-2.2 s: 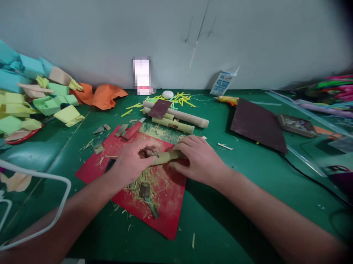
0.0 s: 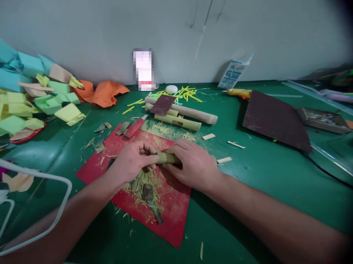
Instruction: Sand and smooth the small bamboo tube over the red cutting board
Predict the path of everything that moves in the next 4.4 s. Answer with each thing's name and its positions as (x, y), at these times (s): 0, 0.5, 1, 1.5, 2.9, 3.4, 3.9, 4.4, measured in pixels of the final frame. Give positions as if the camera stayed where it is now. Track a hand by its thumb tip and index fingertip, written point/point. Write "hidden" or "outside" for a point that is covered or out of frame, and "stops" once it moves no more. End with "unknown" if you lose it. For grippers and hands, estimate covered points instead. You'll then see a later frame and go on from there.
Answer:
left hand: (161, 157)/(154, 156) (161, 158)/(154, 157) (160, 154)/(153, 156) (161, 158)/(154, 159) (163, 159)/(155, 161) (156, 144)/(151, 144) (159, 154)/(157, 151) (161, 158)/(158, 155)

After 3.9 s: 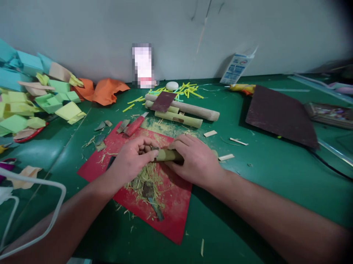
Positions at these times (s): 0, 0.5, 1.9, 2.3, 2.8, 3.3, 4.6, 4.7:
left hand: (159, 152)/(157, 149) (162, 155)/(159, 152) (162, 151)/(157, 153) stops

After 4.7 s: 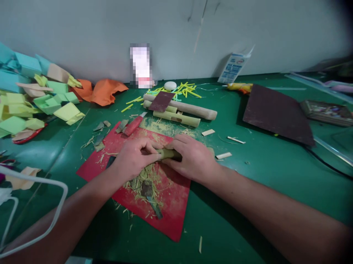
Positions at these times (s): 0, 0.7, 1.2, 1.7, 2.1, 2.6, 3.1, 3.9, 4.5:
left hand: (163, 152)/(156, 154) (162, 150)/(156, 153) (162, 153)/(156, 155) (161, 148)/(155, 152) (161, 151)/(156, 153) (162, 154)/(156, 156) (161, 150)/(156, 152) (159, 145)/(155, 149) (162, 151)/(155, 152)

